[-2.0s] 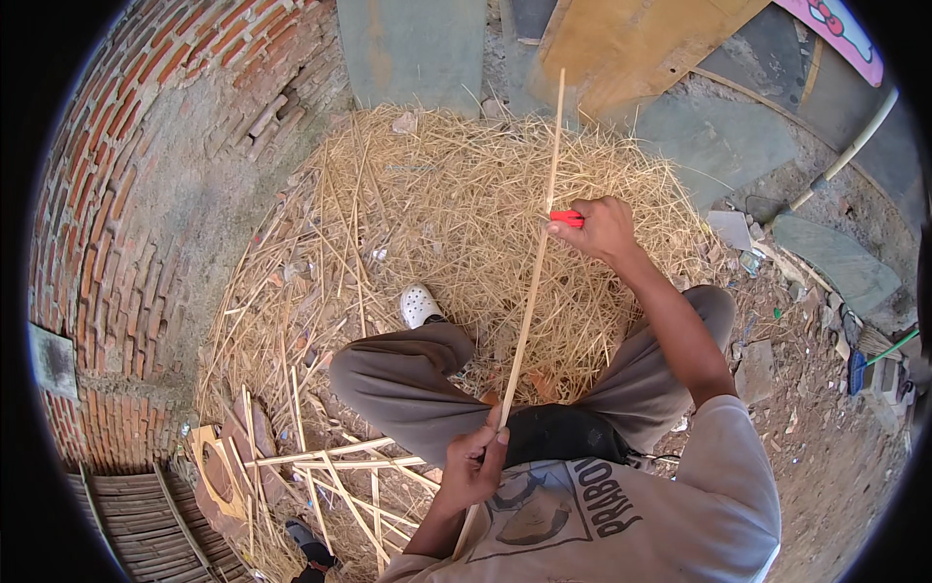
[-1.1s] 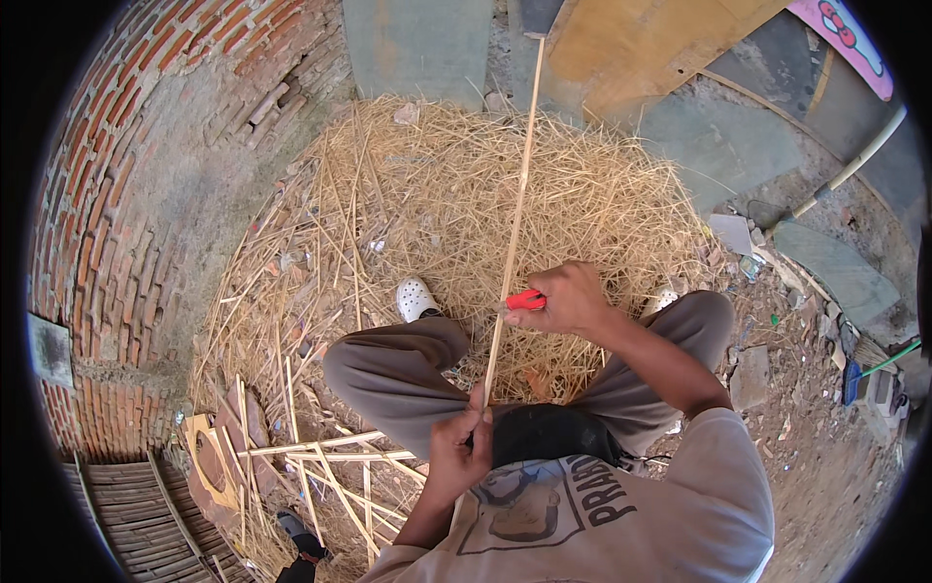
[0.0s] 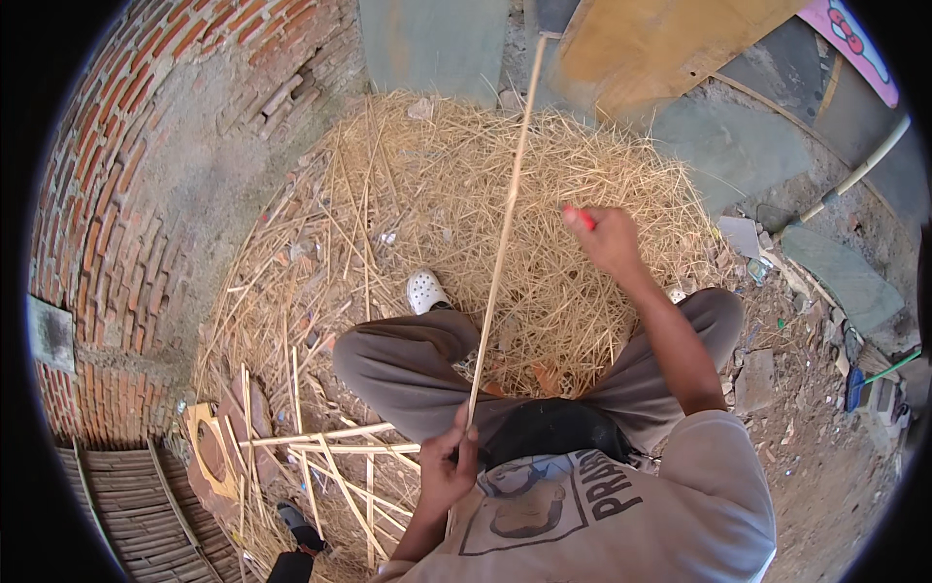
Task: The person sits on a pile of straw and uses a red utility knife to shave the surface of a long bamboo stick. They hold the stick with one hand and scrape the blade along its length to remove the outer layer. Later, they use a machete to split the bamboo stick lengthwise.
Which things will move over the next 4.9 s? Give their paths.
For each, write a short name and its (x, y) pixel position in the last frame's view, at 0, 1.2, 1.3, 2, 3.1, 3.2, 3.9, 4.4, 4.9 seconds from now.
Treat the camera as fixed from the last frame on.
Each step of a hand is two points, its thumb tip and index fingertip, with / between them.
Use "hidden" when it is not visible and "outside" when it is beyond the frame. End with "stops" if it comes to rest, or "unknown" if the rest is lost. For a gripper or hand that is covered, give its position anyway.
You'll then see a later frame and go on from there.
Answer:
thin bamboo stick: (499, 262) (538, 296) (535, 297) (512, 290) (536, 267) (530, 275) (528, 285) (526, 271) (524, 278)
red utility knife: (584, 219) (568, 228) (562, 234) (614, 173) (563, 263) (559, 260) (587, 208) (552, 276) (555, 261)
left hand: (473, 432)/(476, 408) (506, 428)/(508, 395) (504, 430)/(505, 398) (479, 443)/(481, 417) (531, 308)/(534, 283) (528, 314)/(530, 287) (522, 332)/(526, 310) (520, 320)/(527, 297) (524, 324)/(529, 299)
right hand: (558, 222)/(584, 236) (544, 237)/(579, 245) (534, 256)/(568, 256) (602, 156)/(619, 195) (543, 280)/(587, 271) (540, 278)/(584, 266) (559, 224)/(596, 227) (532, 303)/(571, 278) (535, 281)/(578, 262)

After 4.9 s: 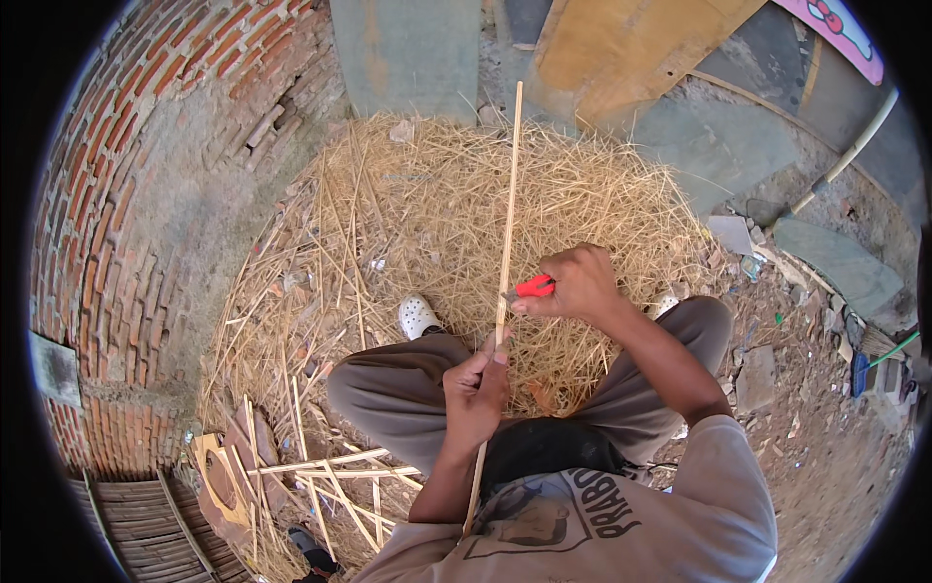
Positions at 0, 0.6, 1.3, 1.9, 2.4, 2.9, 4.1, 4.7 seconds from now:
thin bamboo stick: (501, 309) (503, 315) (504, 318) (504, 324) (507, 325) (506, 329) (491, 327) (496, 334)
red utility knife: (534, 287) (534, 289) (534, 277) (536, 272) (542, 264) (533, 282) (520, 313) (524, 294)
left hand: (504, 355)/(508, 329) (507, 362)/(508, 339) (508, 367)/(508, 344) (507, 379)/(510, 353) (505, 377)/(508, 351) (507, 384)/(509, 361) (481, 369)/(499, 346) (484, 376)/(502, 349)
right hand: (515, 310)/(558, 285) (513, 311)/(559, 289) (514, 302)/(556, 278) (515, 288)/(559, 279) (515, 294)/(554, 281) (510, 308)/(549, 288) (501, 332)/(543, 308) (503, 316)/(547, 294)

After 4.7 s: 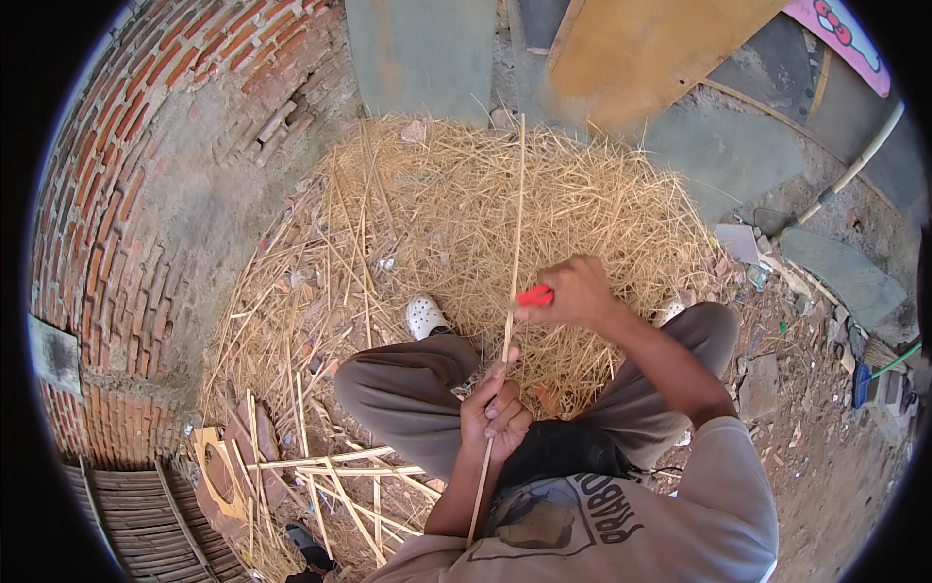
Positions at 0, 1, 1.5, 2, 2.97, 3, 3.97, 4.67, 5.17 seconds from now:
thin bamboo stick: (508, 335) (547, 349) (520, 336) (525, 340) (427, 282) (418, 280) (240, 179) hidden hidden
red utility knife: (536, 296) (607, 186) (546, 292) (562, 233) (659, 186) (652, 188) (623, 213) (619, 244) (630, 252)
left hand: (495, 377)/(514, 350) (527, 401)/(542, 378) (513, 387)/(526, 364) (508, 385)/(525, 363) (423, 268)/(436, 250) (415, 257)/(427, 240) (264, 182)/(263, 185) (433, 439)/(432, 440) (449, 459)/(449, 473)
right hand: (515, 317)/(558, 297) (577, 188)/(604, 217) (523, 311)/(559, 295) (529, 259)/(569, 259) (646, 177)/(666, 215) (640, 180)/(661, 218) (600, 208)/(632, 235) (609, 243)/(637, 251) (625, 260)/(641, 259)

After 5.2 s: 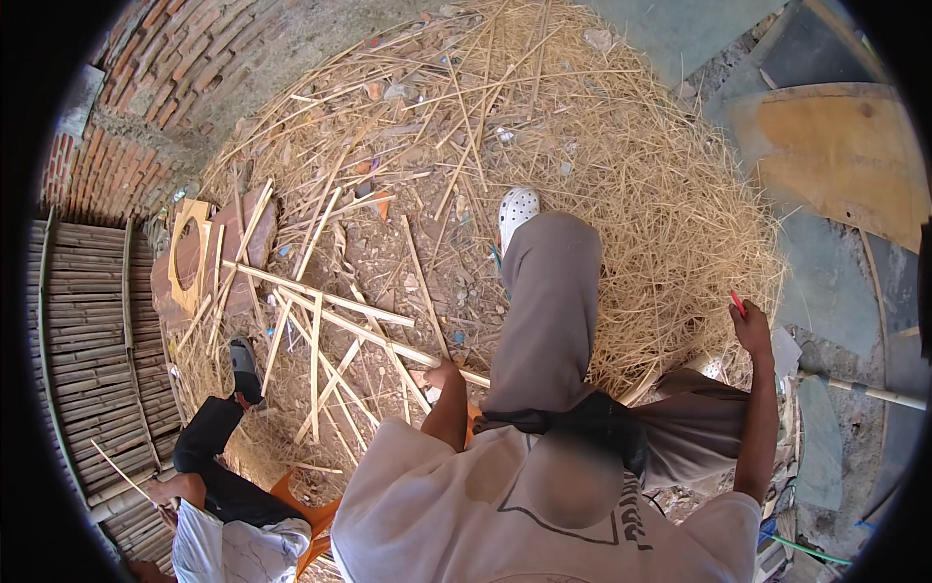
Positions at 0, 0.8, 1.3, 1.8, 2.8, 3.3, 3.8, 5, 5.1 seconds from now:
red utility knife: (738, 303) (727, 314) (725, 317) (719, 309) (705, 446) hidden hidden hidden hidden
wide bamboo strip: (396, 361) (397, 370) (401, 386) (346, 389) (808, 241) (724, 292) (647, 246) (724, 242) (725, 235)
left hand: (443, 357)/(433, 370) (424, 390)/(413, 398) (415, 398)/(411, 405) (344, 404)/(347, 420) (705, 261)/(713, 232) (673, 277)/(684, 259) (618, 233)/(642, 210) (751, 128)/(737, 156) (740, 118)/(729, 154)
right hand: (732, 306)/(741, 315) (722, 318)/(731, 326) (719, 320)/(729, 327) (716, 315)/(726, 320) (695, 446)/(696, 451) (589, 439)/(587, 441) (582, 481)/(576, 480) (573, 496)/(569, 495) (583, 502)/(580, 501)

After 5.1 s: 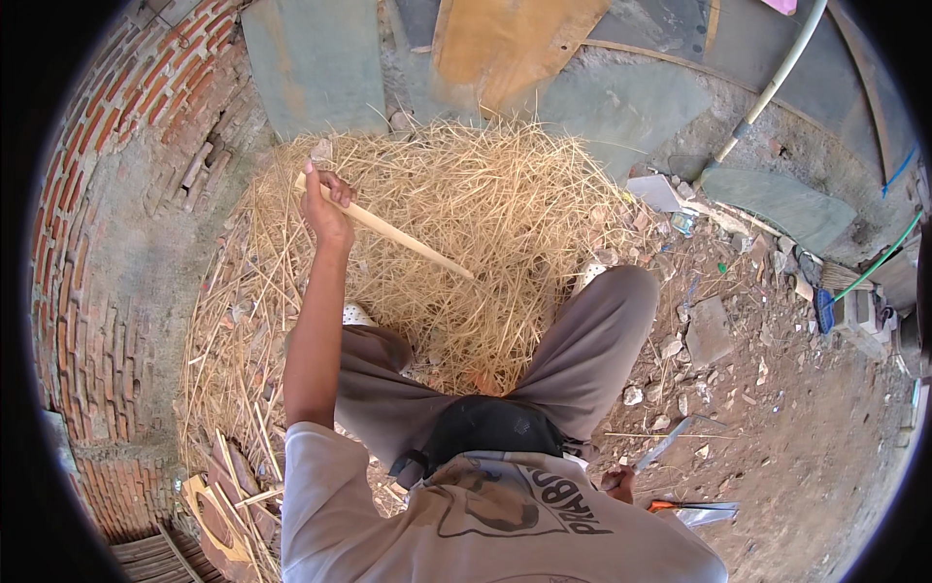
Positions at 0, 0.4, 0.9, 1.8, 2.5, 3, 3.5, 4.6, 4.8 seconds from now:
wide bamboo strip: (384, 227) (351, 231) (341, 244) (346, 235) (343, 244) (349, 239) (346, 230) (347, 241) (350, 237)
machete: (663, 445) (691, 433) (679, 194) (477, 264) (491, 253) (487, 279) (498, 302) (507, 210) (501, 310)
left hand: (305, 168)/(329, 187) (270, 195)/(298, 204) (269, 206)/(293, 219) (315, 196)/(318, 222) (287, 211)/(300, 225) (293, 199)/(307, 214) (299, 182)/(310, 201) (297, 195)/(311, 212) (299, 189)/(316, 206)
right hand: (624, 464)/(624, 465) (683, 435)/(683, 442) (605, 283)/(608, 292) (481, 327)/(490, 332) (486, 326)/(492, 327) (502, 339)/(508, 340) (512, 348)/(522, 351) (484, 310)/(488, 311) (511, 345)/(521, 343)

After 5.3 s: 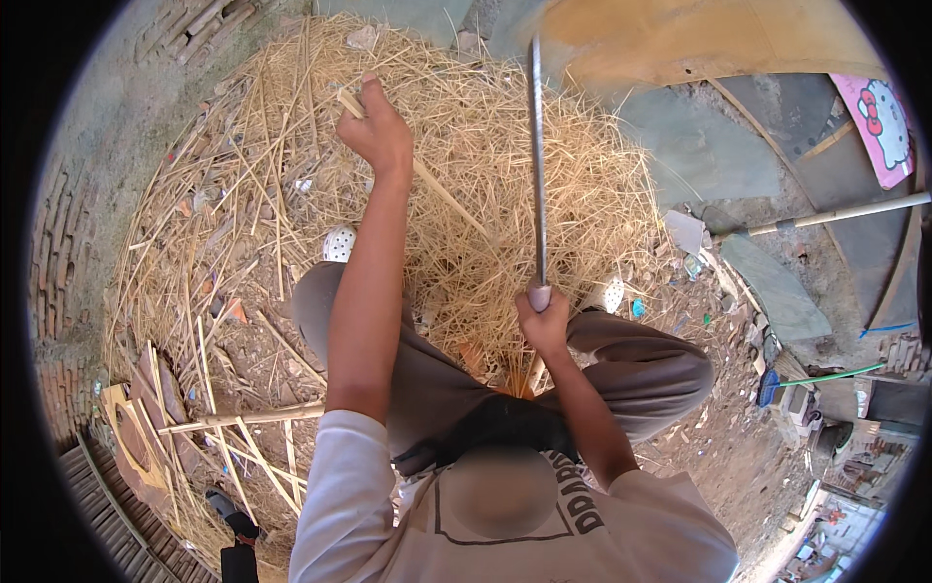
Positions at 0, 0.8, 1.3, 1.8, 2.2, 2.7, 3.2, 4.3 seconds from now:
wide bamboo strip: (418, 168) (414, 171) (411, 173) (415, 172) (414, 167) (411, 170) (411, 179) (397, 189)
machete: (539, 178) (539, 195) (508, 254) (510, 278) (525, 239) (527, 227) (529, 210) (507, 265)
left hand: (368, 78)/(384, 112) (356, 82)/(378, 112) (350, 82)/(373, 112) (349, 77)/(370, 108) (358, 81)/(371, 115) (341, 86)/(349, 127) (336, 93)/(339, 133) (317, 108)/(326, 137)
right hand: (518, 294)/(526, 303) (520, 301)/(522, 304) (518, 323)/(520, 329) (523, 336)/(525, 340) (518, 317)/(521, 322) (519, 315)/(522, 317) (514, 315)/(516, 312) (517, 324)/(521, 326)

